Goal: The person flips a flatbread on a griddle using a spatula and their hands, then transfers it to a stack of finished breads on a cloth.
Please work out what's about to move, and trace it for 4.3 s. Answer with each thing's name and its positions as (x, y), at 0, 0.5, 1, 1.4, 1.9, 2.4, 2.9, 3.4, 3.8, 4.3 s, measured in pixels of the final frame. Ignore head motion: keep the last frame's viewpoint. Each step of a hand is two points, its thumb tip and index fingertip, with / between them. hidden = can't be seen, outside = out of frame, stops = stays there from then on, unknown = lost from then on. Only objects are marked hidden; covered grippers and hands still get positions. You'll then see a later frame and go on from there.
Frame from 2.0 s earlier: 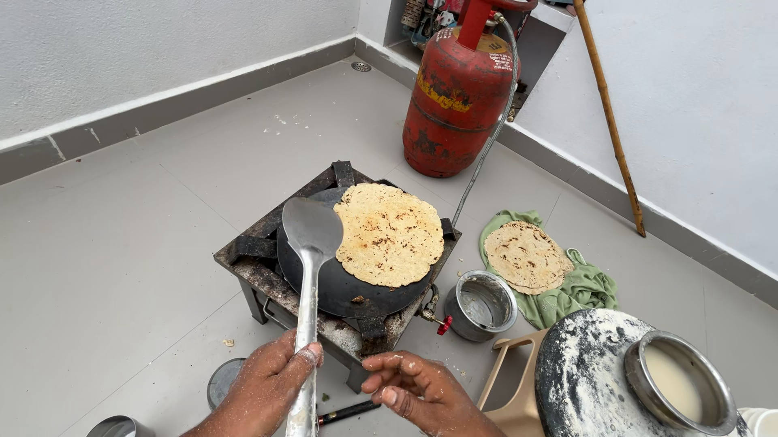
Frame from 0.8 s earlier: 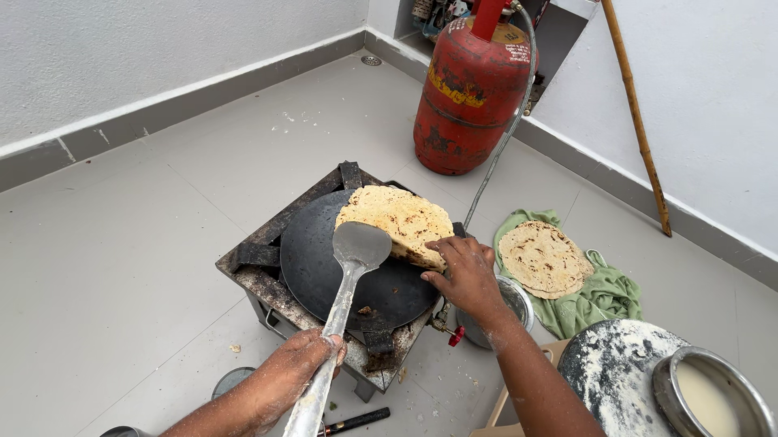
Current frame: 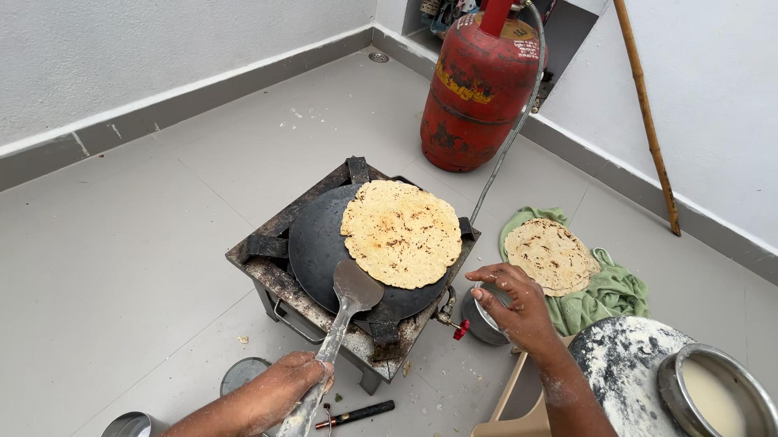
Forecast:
metal spatula: (328, 350) (349, 331) (191, 273) (225, 314) (272, 325) (349, 317) (457, 288) (427, 292) (558, 311) (594, 384)
browned flatbread: (401, 233) (400, 219) (454, 252) (380, 310) stops
left hand: (327, 366)/(323, 390) (353, 338)/(352, 362) (193, 288)/(197, 325) (237, 312)/(235, 355) (283, 331)/(276, 352) (368, 347)/(366, 331) (308, 314)/(308, 302) (322, 336)/(318, 332) (334, 319)/(315, 314) (333, 284)/(307, 212)
right hand: (473, 293)/(470, 278) (430, 266)/(432, 252) (450, 160)/(447, 164) (397, 222)/(395, 204) (426, 284)/(421, 252) (367, 402)/(364, 353) (462, 344)/(469, 319) (435, 349)/(438, 326) (546, 348)/(580, 313) (592, 426)/(602, 412)

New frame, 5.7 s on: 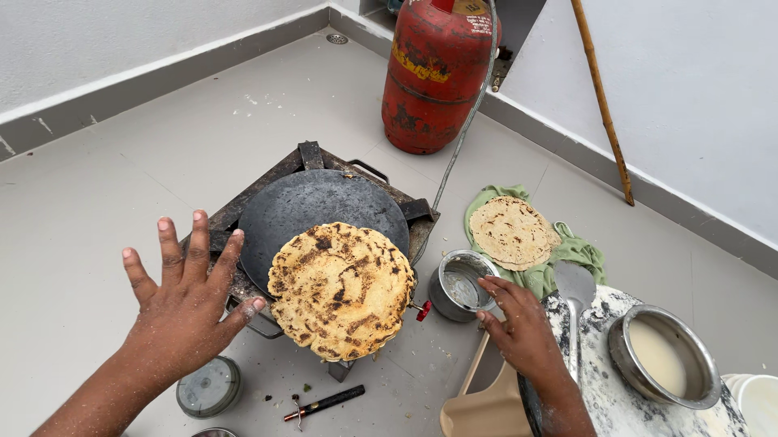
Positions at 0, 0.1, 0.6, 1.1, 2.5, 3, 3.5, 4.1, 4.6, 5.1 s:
browned flatbread: (340, 290) (340, 290) (341, 289) (310, 235) (366, 247) stops
left hand: (260, 303)/(239, 236) (264, 309)/(246, 241) (228, 324)/(210, 251) (217, 315)/(194, 243) (258, 328)/(247, 266) (241, 301)/(238, 259) (243, 203)/(252, 198) (259, 264)/(258, 224) (288, 277)/(335, 250) (156, 255)/(133, 217)
right hand: (477, 317)/(481, 280) (435, 335)/(438, 286) (385, 353)/(387, 345) (367, 207)/(352, 200) (329, 261)/(339, 228) (452, 263)/(448, 247) (499, 267)/(499, 256) (521, 283)/(488, 241) (556, 294)/(534, 253) (447, 303)/(455, 258)

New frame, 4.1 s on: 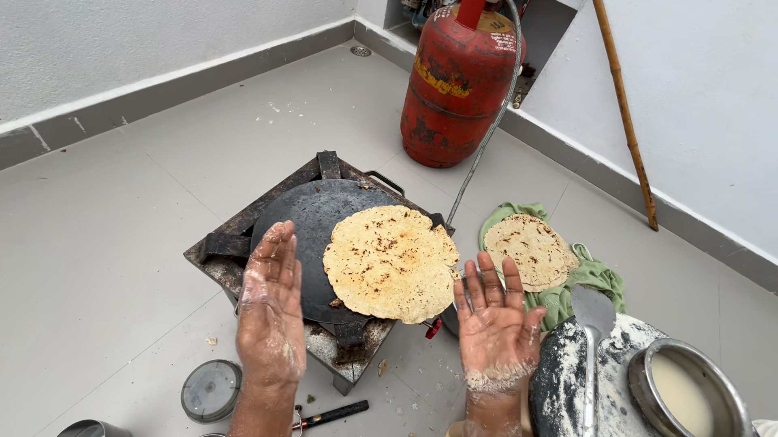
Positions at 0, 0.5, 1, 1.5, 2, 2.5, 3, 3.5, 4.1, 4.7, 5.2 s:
browned flatbread: (390, 263) (390, 263) (390, 263) (389, 257) (395, 254) (370, 276) (370, 276) (370, 276) (370, 276) (374, 268) (333, 203)
left hand: (279, 268)/(280, 229) (305, 283)/(352, 259) (186, 253)/(169, 217) (289, 277)/(255, 241) (261, 257)/(226, 224) (271, 271)/(235, 226) (330, 288)/(326, 296) (445, 345)/(457, 334) (280, 279)/(233, 230) (256, 281)/(210, 235) (254, 279)/(213, 234)
right hand: (535, 305)/(503, 260) (571, 318)/(550, 275) (459, 320)/(469, 275) (458, 280)/(445, 272) (391, 169)/(382, 165) (415, 289)/(410, 254) (480, 289)/(478, 280) (451, 314)/(430, 297) (458, 297)/(467, 283) (433, 251)/(451, 228) (348, 249)/(352, 241)

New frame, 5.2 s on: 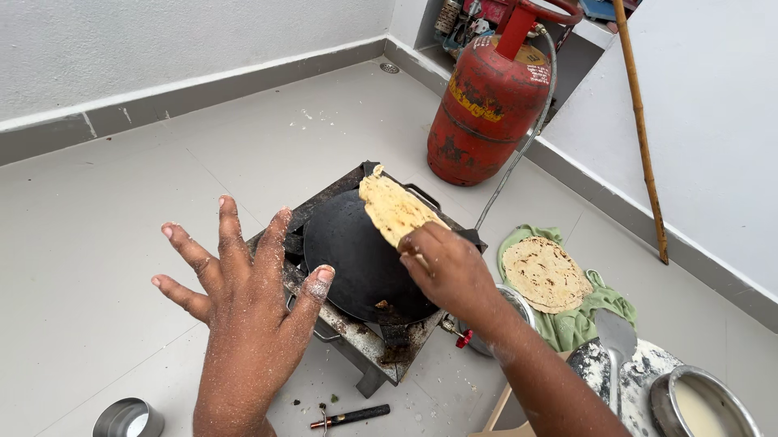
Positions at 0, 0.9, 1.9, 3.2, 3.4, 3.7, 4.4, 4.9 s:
metal spatula: (615, 382) (615, 382) (564, 368) (514, 379) (458, 392) (424, 383) (387, 341) (348, 284)
browned flatbread: (399, 212) (396, 263) (396, 263) (396, 263) (396, 263) (396, 263) (386, 243) (486, 247)
left hand: (328, 276)/(288, 231) (327, 272)/(319, 253) (438, 293)/(426, 290) (406, 396)/(382, 400) outside (449, 413)/(452, 406) (410, 357)/(411, 359) (373, 307)/(380, 302)
right hand: (401, 257)/(405, 250) (477, 306)/(477, 300) (537, 384)/(559, 355) (489, 364)/(471, 331) (461, 363)/(467, 343) (477, 383)/(469, 373) (414, 291)/(420, 243) (538, 200)/(542, 190)

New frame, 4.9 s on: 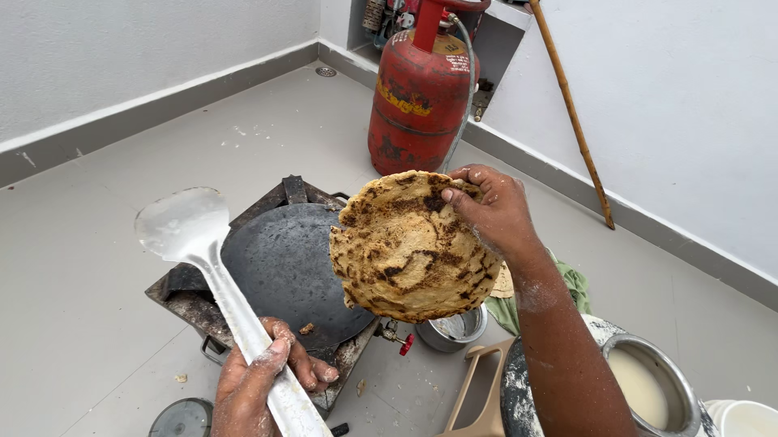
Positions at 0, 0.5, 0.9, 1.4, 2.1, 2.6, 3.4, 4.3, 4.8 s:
metal spatula: (243, 322) (265, 319) (258, 316) (266, 319) (277, 326) (262, 331) hidden hidden hidden
browned flatbread: (416, 245) (518, 237) (508, 275) stops
steel pot of cloudy liquid: (647, 387) (647, 387) (647, 387) (647, 387) (647, 387) (647, 387) (599, 372) outside outside
left hand: (279, 341)/(291, 332) (292, 357)/(302, 349) (285, 342)/(293, 344) (304, 365)/(301, 371) (289, 353)/(259, 359) (232, 340)/(203, 326) (563, 414)/(544, 370) (547, 417)/(532, 368) (538, 430)/(550, 356)
right hand: (445, 193)/(449, 182) (540, 248)/(532, 242) (442, 327)/(449, 320) (381, 349)/(392, 346) (391, 318)/(406, 292) (509, 355)/(500, 314) (640, 375)/(637, 354) outside outside

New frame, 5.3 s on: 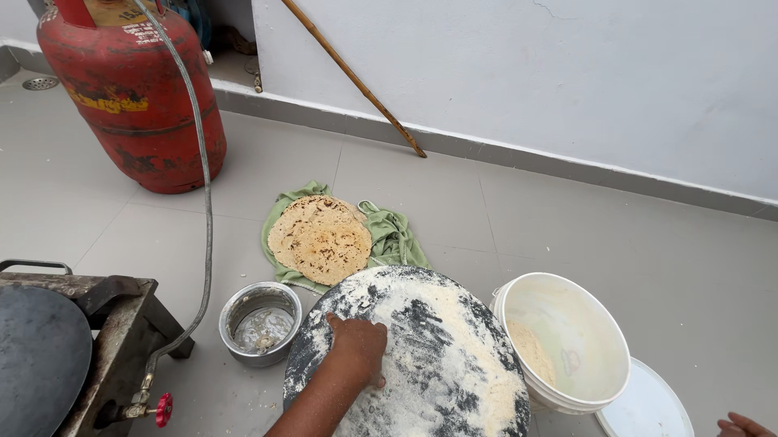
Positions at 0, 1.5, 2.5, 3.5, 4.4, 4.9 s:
left hand: (375, 392)/(367, 331) (306, 246)/(273, 249) (320, 263)/(292, 254) (296, 326)/(288, 278) (288, 287)/(256, 252) (275, 249)/(270, 269)
right hand: (701, 384)/(714, 378) (379, 274)/(387, 268) (379, 272)/(391, 266) (360, 252)/(384, 219) (367, 276)/(384, 226) (371, 240)/(387, 257)

